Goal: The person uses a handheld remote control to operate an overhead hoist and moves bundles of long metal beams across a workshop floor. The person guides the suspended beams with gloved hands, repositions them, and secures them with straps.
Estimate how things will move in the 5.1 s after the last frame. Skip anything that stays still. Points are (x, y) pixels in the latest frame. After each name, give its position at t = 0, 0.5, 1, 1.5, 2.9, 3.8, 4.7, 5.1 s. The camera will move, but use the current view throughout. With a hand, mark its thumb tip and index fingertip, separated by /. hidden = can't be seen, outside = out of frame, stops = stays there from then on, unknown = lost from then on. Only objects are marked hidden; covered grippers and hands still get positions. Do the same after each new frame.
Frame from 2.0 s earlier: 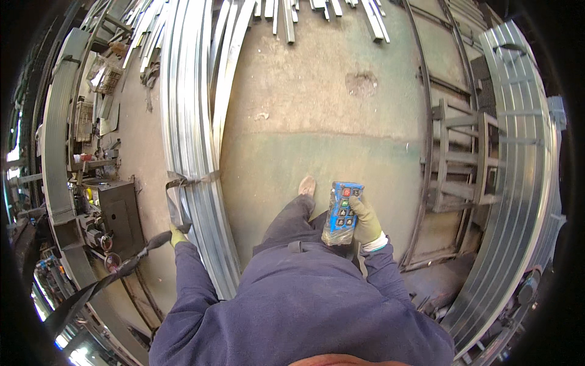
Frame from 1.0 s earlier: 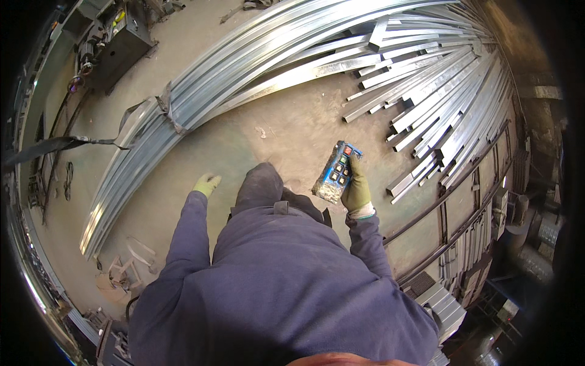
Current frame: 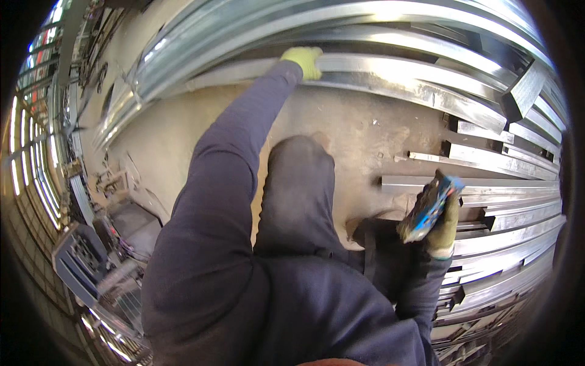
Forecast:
blue hoist remote control: (430, 207) (443, 215) (438, 211) (445, 220) (456, 242) (456, 230) (449, 199) (455, 211)
long narrow metal tube: (393, 90) (405, 133) (443, 135) (449, 141) (518, 197) stops
long wide metal tube: (384, 67) (406, 88) (406, 88) (406, 88) (425, 107) (466, 167) stops
long narrow metal tube: (402, 39) (402, 39) (402, 39) (402, 39) (402, 39) (402, 39) (402, 39) (453, 62)
left hand: (318, 72)/(318, 55) (332, 120)/(332, 105) (315, 120)/(310, 91) (313, 119)/(319, 96) (414, 131)/(419, 98) (385, 80)/(385, 57) (370, 71)/(367, 60) (366, 62)/(362, 54)
right hand: (459, 190)/(435, 181) (466, 204)/(445, 182) (452, 202)/(438, 188) (451, 214)/(442, 197) (463, 252)/(453, 214) (474, 232)/(460, 199) (478, 185)/(456, 170) (482, 198)/(463, 181)

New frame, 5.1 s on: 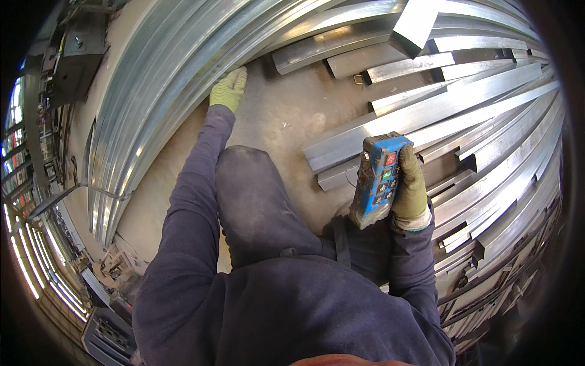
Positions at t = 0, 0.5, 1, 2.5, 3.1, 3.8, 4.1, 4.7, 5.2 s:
blue hoist remote control: (379, 179) (383, 182) (389, 186) (397, 207) (386, 201) (361, 183) (368, 185) (388, 198) (380, 191)
long narrow metal tube: (324, 20) (312, 25) (296, 30) (337, 34) (317, 40) (287, 59) (324, 63) (337, 106) (336, 106)
left hand: (244, 74)/(241, 69) (235, 61)/(229, 59) (238, 53)/(229, 45) (236, 83)/(225, 62) (250, 80)/(240, 60) (263, 88)/(250, 71) (317, 86)/(307, 65) (271, 144)/(267, 126) (249, 156)/(246, 132)
right hand: (410, 146)/(378, 139) (414, 148)/(387, 141) (422, 156)/(393, 144) (425, 190)/(394, 176) (409, 178)/(389, 172) (377, 163)/(371, 150) (386, 169)/(380, 155) (418, 178)/(402, 164) (417, 162)/(389, 152)

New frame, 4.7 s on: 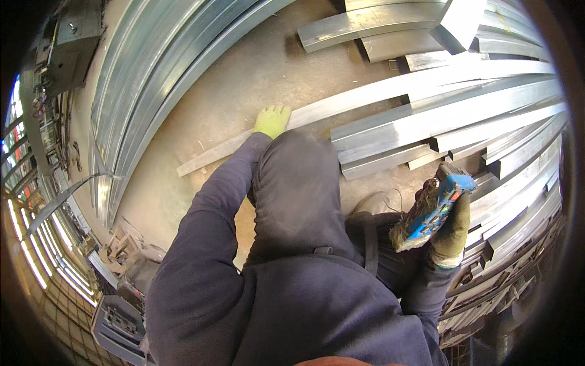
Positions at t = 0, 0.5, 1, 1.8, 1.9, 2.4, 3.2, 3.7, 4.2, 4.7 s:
blue hoist remote control: (431, 210) (428, 206) (421, 215) (432, 231) (431, 232) (425, 221) (425, 214) (437, 225) (426, 214) (410, 114)
bundle of long metal beams: (165, 50) (165, 50) (165, 50) (165, 50) (165, 50) (165, 50) (165, 50) outside outside outside
long narrow metal tube: (375, 93) (380, 97) (395, 89) (415, 104) stops
left hand: (293, 128)/(288, 108) (268, 142)/(265, 114) (257, 142)/(247, 126) (267, 88)/(258, 72) (264, 91)/(253, 76) (254, 99)/(241, 83) (237, 100)/(223, 83) (189, 6)/outside outside (390, 111)/(381, 66)
right hand: (466, 195)/(448, 174) (473, 182)/(441, 163) (460, 195)/(434, 171) (464, 206)/(433, 189) (462, 208)/(432, 193) (462, 198)/(432, 178) (461, 184)/(433, 166) (470, 197)/(433, 186) (458, 182)/(422, 174) (452, 82)/(417, 73)

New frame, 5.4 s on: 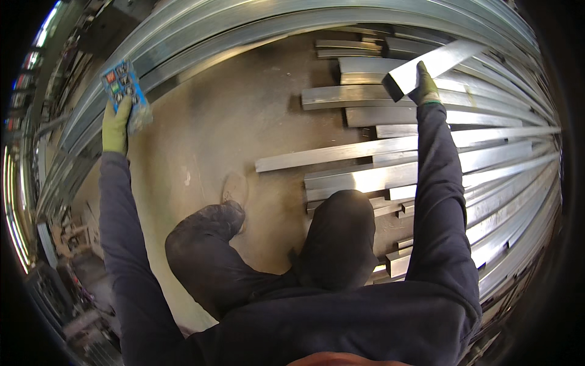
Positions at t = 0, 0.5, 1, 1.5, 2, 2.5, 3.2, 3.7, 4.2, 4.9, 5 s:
blue hoist remote control: (126, 95) (139, 93) (147, 145) (157, 179) (186, 200) (186, 154) (184, 152) (171, 146) (188, 143) (212, 151) (220, 150)
bundle of long metal beams: (265, 20) (265, 20) (265, 20) (265, 20) (265, 20) (265, 20) (164, 50) (201, 29) (164, 51) (211, 42) (209, 46)
short rectangular metal tube: (431, 66) (414, 124) (256, 156) (216, 140) (206, 95) (211, 101) stops
left hand: (129, 96)/(130, 90) (135, 91)/(129, 81) (132, 71)/(132, 63) (154, 177)/(156, 173) (183, 199)/(187, 196) (173, 153)/(177, 144) (93, 89)/(85, 86) (92, 90)/(88, 89) (99, 84)/(94, 78) (113, 88)/(107, 83) (135, 74)/(125, 66)
right hand: (421, 60)/(412, 66) (409, 164)/(404, 146) (273, 193)/(293, 172) (232, 178)/(251, 160) (216, 109)/(229, 98) (186, 136)/(189, 139) (182, 127)/(180, 136) (170, 127)/(170, 132) (185, 126)/(188, 125) (212, 136)/(213, 135) (218, 135)/(218, 134)

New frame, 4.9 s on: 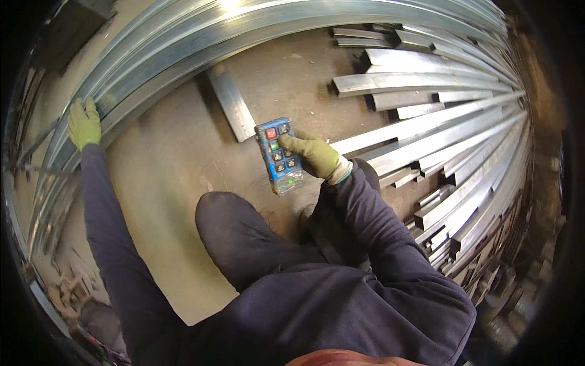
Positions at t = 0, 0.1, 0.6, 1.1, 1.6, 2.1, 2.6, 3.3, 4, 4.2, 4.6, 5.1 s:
blue hoist remote control: (280, 156) (289, 153) (276, 154) (266, 167) (267, 166) (238, 169) (252, 167) (242, 165) (215, 159) (215, 158) (221, 167) (228, 172)
bundle of long metal beams: (233, 27) (243, 31) (209, 40) (191, 73) (181, 82) (171, 98) (167, 102) (163, 103) (184, 115) stops
dark lifting strap: (27, 167) (27, 167) (27, 167) (27, 167) (27, 167) (72, 196) (81, 181) (88, 164) (81, 133) (84, 125) (92, 116) (90, 129)
left hand: (96, 95)/(85, 90) (133, 70)/(115, 60) (197, 57)/(175, 44) (208, 89)/(190, 73) (155, 155)/(139, 145) (105, 198)/(97, 205) (108, 178)/(107, 182) (132, 173)/(134, 179) (68, 135)/(73, 135) (75, 124)/(81, 126) (97, 118)/(89, 118) (125, 199)/(129, 204)
right hand: (283, 138)/(271, 136) (290, 136)/(278, 134) (282, 135)/(271, 133) (265, 149)/(255, 148) (270, 148)/(258, 145) (237, 149)/(226, 150) (252, 148)/(246, 145) (242, 148)/(236, 145) (216, 136)/(212, 142) (213, 134)/(211, 139) (218, 169)/(219, 153) (230, 176)/(227, 158)

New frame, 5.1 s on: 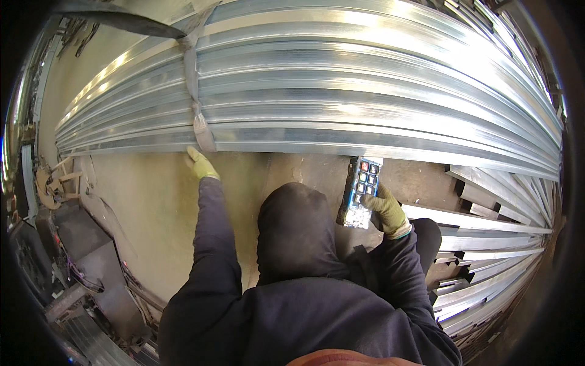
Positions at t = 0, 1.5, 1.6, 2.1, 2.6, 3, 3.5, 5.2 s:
blue hoist remote control: (359, 192) (371, 190) (371, 187) (374, 175) (375, 163) (377, 168) (370, 165) (366, 176)
bundle of long metal beams: (338, 82) (337, 88) (338, 89) (371, 96) (361, 84) stops
dark lifting strap: (188, 40) (186, 35) (187, 33) (190, 26) (193, 28) (199, 34) (212, 39) (316, 33)
left hand: (189, 141)/(187, 146) (199, 146)/(215, 134) (199, 146)/(214, 133) (198, 138)/(213, 134) (201, 147)/(201, 150) (219, 129)/(202, 127) (251, 141)/(246, 145) (253, 153)/(258, 158)
right hand: (366, 200)/(359, 175) (378, 198)/(375, 172) (379, 196)/(375, 171) (378, 181)/(378, 153) (390, 150)/(378, 142) (391, 155)/(379, 146) (383, 152)/(373, 145) (376, 158)/(362, 159)

